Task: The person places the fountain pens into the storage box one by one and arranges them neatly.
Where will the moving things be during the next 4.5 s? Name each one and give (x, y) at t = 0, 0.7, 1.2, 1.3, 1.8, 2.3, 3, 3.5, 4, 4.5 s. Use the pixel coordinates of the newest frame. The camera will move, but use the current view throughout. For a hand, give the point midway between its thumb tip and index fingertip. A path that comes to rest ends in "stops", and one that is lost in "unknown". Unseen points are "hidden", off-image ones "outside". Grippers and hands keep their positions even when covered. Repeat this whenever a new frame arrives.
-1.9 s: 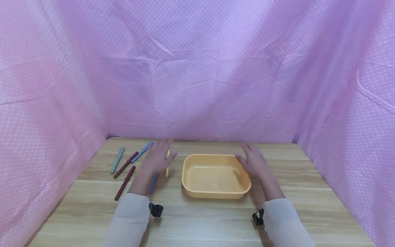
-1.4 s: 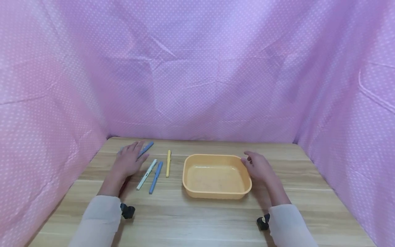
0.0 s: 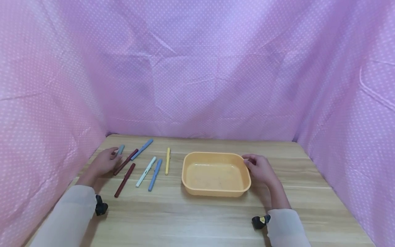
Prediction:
grey-blue fountain pen: (117, 157) (118, 157) (118, 156) (118, 155) (117, 151) (121, 148) (131, 148) (141, 143) (151, 143) (161, 146)
left hand: (116, 153) (114, 157) (113, 156) (112, 156) (113, 152) (117, 151) (127, 148) (137, 144) (147, 144) (158, 148)

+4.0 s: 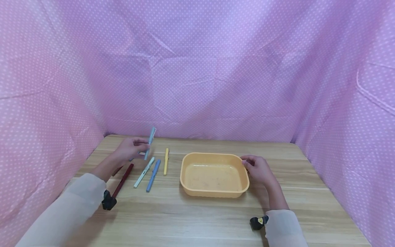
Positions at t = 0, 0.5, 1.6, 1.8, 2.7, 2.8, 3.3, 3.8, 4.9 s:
grey-blue fountain pen: (149, 143) (160, 146) (184, 150) (187, 152) (205, 158) (206, 160) (215, 165) (221, 172) (230, 176)
left hand: (146, 145) (156, 148) (181, 153) (185, 154) (203, 161) (205, 162) (215, 169) (221, 176) (231, 182)

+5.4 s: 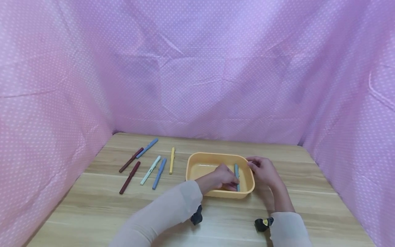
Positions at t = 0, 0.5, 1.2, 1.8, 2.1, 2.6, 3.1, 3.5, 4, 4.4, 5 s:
left hand: (239, 184) (239, 184) (238, 182) (230, 175) (227, 170) (219, 162) (207, 154) (189, 148) (168, 142) (156, 139) (132, 146)

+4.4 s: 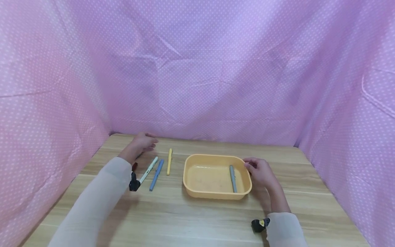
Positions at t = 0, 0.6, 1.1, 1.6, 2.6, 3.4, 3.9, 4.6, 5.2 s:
dark red fountain pen: (128, 161) (128, 161) (128, 161) (129, 161) (129, 161) (127, 160) (126, 155) (129, 150) (141, 147)
left hand: (153, 140) (129, 147) (127, 152) (128, 155) (125, 162) (122, 159) (121, 156) (125, 149) (136, 146)

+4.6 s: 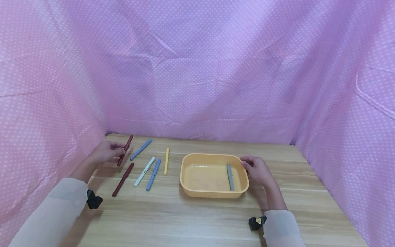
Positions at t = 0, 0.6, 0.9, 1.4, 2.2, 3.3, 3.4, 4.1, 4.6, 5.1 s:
dark red fountain pen: (125, 150) (137, 147) (143, 146) (152, 146) (167, 151) (198, 156) (201, 157) (216, 167) (221, 173) (222, 176)
left hand: (121, 149) (132, 146) (137, 147) (148, 146) (165, 150) (197, 157) (199, 157) (216, 169) (221, 177) (224, 181)

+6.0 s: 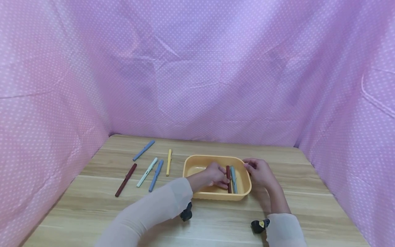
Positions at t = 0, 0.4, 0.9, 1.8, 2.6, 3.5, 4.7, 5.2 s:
left hand: (227, 181) (228, 181) (226, 179) (211, 173) (185, 153) (147, 143) (140, 153) (139, 153)

